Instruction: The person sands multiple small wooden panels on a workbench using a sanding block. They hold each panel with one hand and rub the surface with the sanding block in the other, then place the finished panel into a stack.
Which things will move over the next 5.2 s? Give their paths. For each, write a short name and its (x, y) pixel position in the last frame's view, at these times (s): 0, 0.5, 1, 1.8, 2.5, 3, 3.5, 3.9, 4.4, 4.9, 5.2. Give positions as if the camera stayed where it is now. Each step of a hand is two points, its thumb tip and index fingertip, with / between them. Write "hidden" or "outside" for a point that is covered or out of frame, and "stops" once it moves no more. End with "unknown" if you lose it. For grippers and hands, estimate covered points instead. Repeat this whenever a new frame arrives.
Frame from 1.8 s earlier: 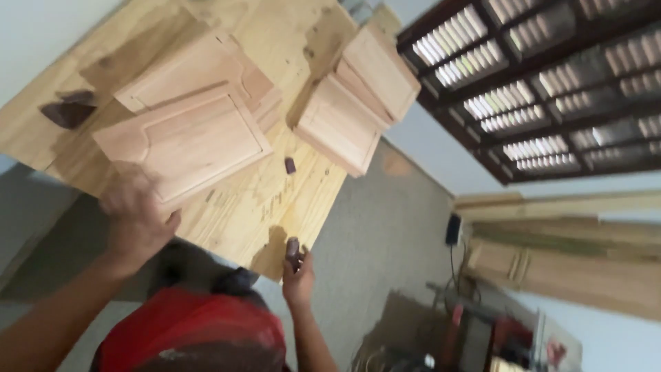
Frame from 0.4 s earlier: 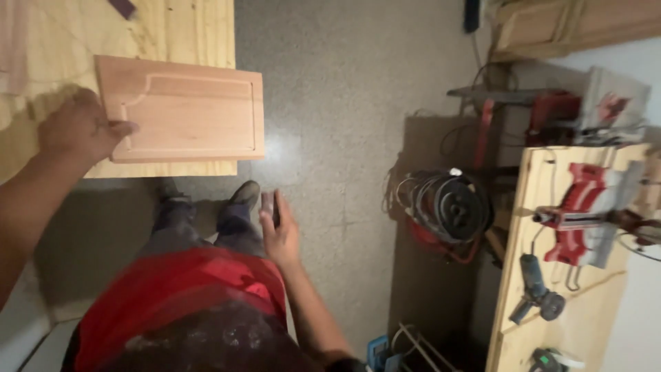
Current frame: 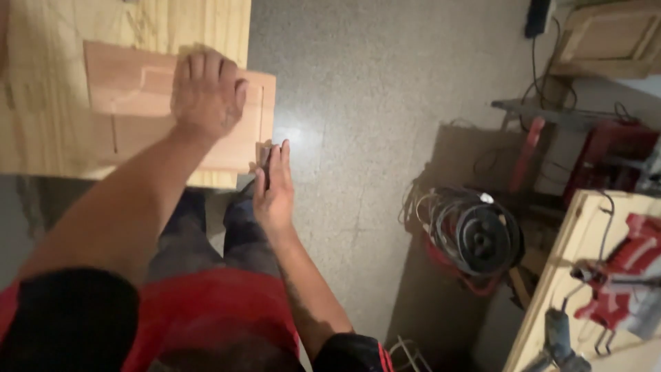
small wooden door panel: (180, 109) (185, 107) (181, 106) (189, 104) (185, 101) (179, 102) (177, 105) (169, 118) (178, 120) stops
dark sanding block: (268, 167) (267, 144) (277, 74) (276, 137) (276, 143) (279, 80) (279, 62) (281, 119) (285, 117) (285, 121) (278, 115)
left hand: (247, 84)/(222, 67) (244, 80)/(229, 66) (239, 83)/(229, 72) (236, 73)/(229, 69) (238, 79)/(231, 66) (236, 78)/(227, 66) (233, 77)/(223, 70) (244, 110)/(238, 103) (245, 118)/(242, 106) stops
right hand: (261, 172)/(278, 148) (261, 144)/(279, 121) (266, 76)/(289, 49) (268, 142)/(285, 119) (283, 127)/(268, 111) (275, 80)/(283, 59) (271, 64)/(286, 41) (276, 119)/(274, 103) (282, 117)/(277, 106) (290, 122)/(293, 110) (272, 120)/(276, 100)

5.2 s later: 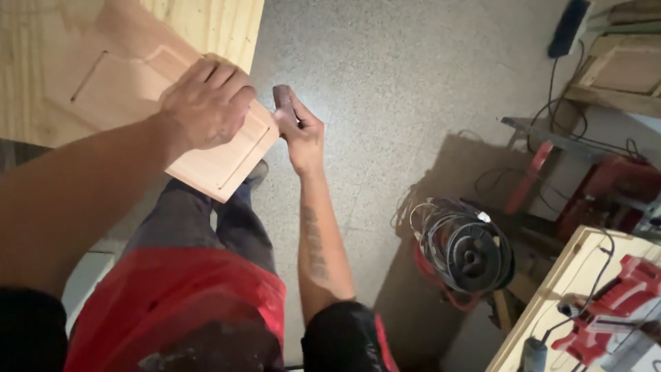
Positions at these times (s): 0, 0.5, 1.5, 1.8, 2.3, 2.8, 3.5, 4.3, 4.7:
small wooden door panel: (165, 101) (229, 90) (229, 76) (228, 72) (230, 77) (227, 70) (226, 68) (228, 85) (228, 112)
dark sanding block: (285, 106) (280, 171) (293, 95) (287, 108) (278, 149) (302, 58) (309, 3) (314, 55) (297, 138)
left hand: (245, 109)/(245, 95) (251, 44)/outside (251, 55)/(252, 8) (246, 49)/(247, 3) (247, 58)/(247, 16) (241, 51)/(245, 4) (249, 56)/(245, 1) (248, 63)/(247, 17) (256, 126)/(274, 81)
right hand: (278, 111)/(286, 88) (266, 178)/(286, 158) (278, 102)/(308, 80) (274, 113)/(306, 92) (290, 142)/(276, 117) (300, 51)/(307, 26) (301, 7)/outside (306, 52)/(319, 32) (315, 134)/(304, 132)

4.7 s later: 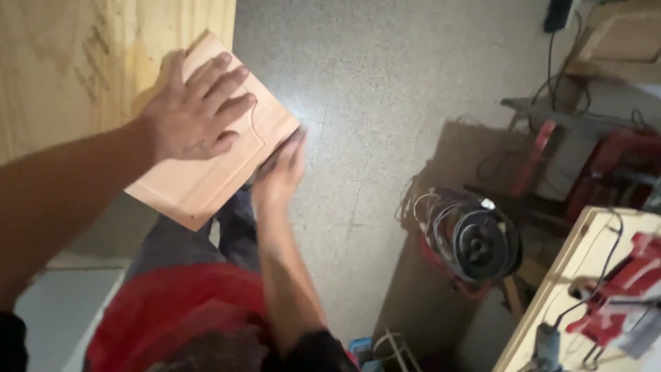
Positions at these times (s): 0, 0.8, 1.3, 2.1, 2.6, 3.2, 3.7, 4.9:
small wooden door panel: (210, 132) (194, 119) (183, 104) (175, 98) (173, 110) (174, 112) (177, 103) (166, 95)
dark sanding block: (281, 152) (295, 136) (281, 144) (274, 125) (262, 177) (272, 171) (277, 153) (260, 57)
left hand: (239, 143)/(253, 97) (236, 128)/(267, 101) (251, 96)/(248, 73) (247, 87)/(244, 70) (246, 82)/(242, 67) (249, 80)/(246, 71) (249, 75)/(242, 68) (244, 82)/(238, 63)
right hand: (297, 148)/(288, 145) (280, 149)/(299, 121) (272, 149)/(292, 126) (260, 134)/(282, 109) (255, 168)/(273, 144) (282, 170)/(272, 145) (287, 145)/(279, 122) (266, 57)/(259, 67)

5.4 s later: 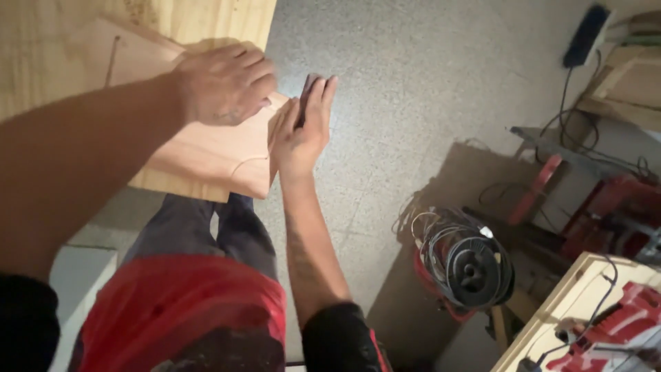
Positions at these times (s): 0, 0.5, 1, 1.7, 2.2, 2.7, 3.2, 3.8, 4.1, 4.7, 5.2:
small wooden door panel: (178, 109) (193, 114) (208, 121) (243, 126) (237, 123) (251, 119) (232, 115) (192, 141) (187, 146) (195, 133) (183, 142)
dark sanding block: (307, 99) (293, 148) (300, 232) (303, 149) (325, 75) (315, 145) (318, 34) (300, 103) (298, 103) (287, 128) (269, 254)
left hand: (269, 103)/(263, 84) (273, 109)/(264, 89) (284, 151)/(282, 160) (259, 132)/(271, 85) (260, 123)/(269, 79) (263, 124)/(273, 76) (253, 128)/(267, 77) (244, 101)/(239, 84) (243, 98)/(238, 81) (242, 97)/(239, 82) (235, 104)/(235, 84)
right hand: (291, 111)/(320, 91) (283, 147)/(312, 129) (296, 237)/(309, 213) (290, 152)/(317, 132) (310, 87)/(337, 61) (318, 139)/(311, 112) (310, 53)/(313, 21) (280, 112)/(305, 80) (287, 114)/(308, 84) (275, 141)/(292, 112) (271, 259)/(276, 232)

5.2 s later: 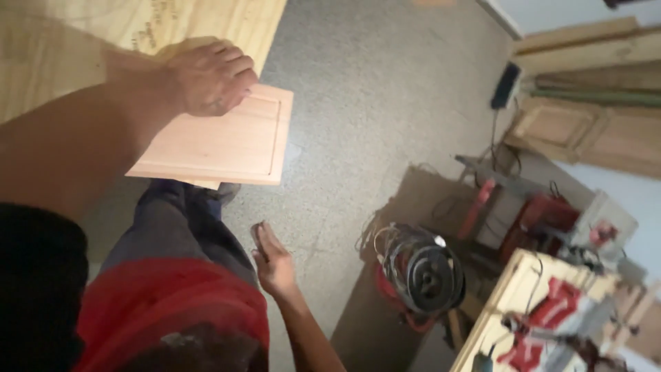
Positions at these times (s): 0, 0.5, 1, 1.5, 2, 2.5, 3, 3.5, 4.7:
small wooden door panel: (196, 126) (199, 128) (183, 135) (177, 123) (167, 124) (174, 121) (177, 127) (180, 122) (175, 134)
dark sanding block: (259, 241) (283, 177) (252, 201) (256, 201) (163, 107) (181, 114) (163, 131) (138, 98) (253, 200)
left hand: (249, 97)/(247, 83) (80, 244)/(32, 209) (79, 112)/(83, 104) (87, 96)/(61, 72) (50, 50)/(59, 68) (90, 58)/(86, 70) (75, 57)/(75, 70) (67, 58)/(69, 69) (153, 138)/(176, 111)
right hand: (261, 246)/(267, 221) (257, 177)/(282, 150) (227, 188)/(256, 167) (238, 196)/(268, 183) (165, 123)/(159, 95) (178, 138)/(171, 112) (151, 124)/(151, 120) (119, 99)/(117, 91) (249, 220)/(245, 196)

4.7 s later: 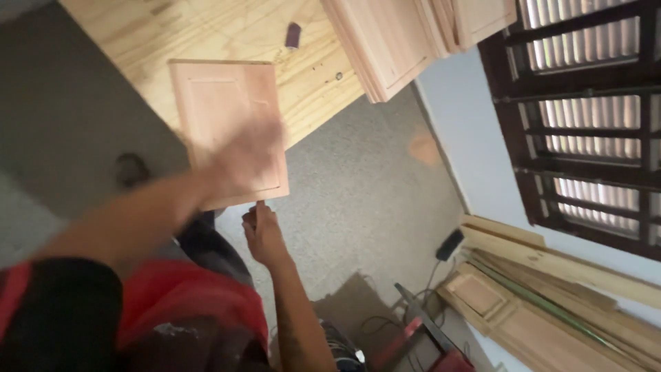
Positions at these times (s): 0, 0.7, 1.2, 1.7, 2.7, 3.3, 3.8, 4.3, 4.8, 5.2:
small wooden door panel: (229, 132) (229, 132) (236, 136) (242, 133) (265, 130) (385, 16) (391, 17) (384, 20) stops
dark sanding block: (255, 215) (256, 215) outside outside hidden hidden hidden outside outside hidden
small purple sandpaper piece: (293, 35) (293, 35) (293, 35) (293, 35) (293, 35) (293, 35) (293, 35) outside outside outside
left hand: (233, 127)/(263, 120) (264, 249)/(271, 204) outside outside (213, 69)/(214, 70) outside outside outside outside outside
right hand: (243, 229)/(249, 209) (255, 212)/(261, 210) (249, 188)/(235, 190) (273, 202)/(247, 206) (298, 186)/(299, 178) (437, 58)/(435, 59) (418, 59)/(422, 67) (324, 124)/(336, 132) (241, 96)/(245, 90) outside

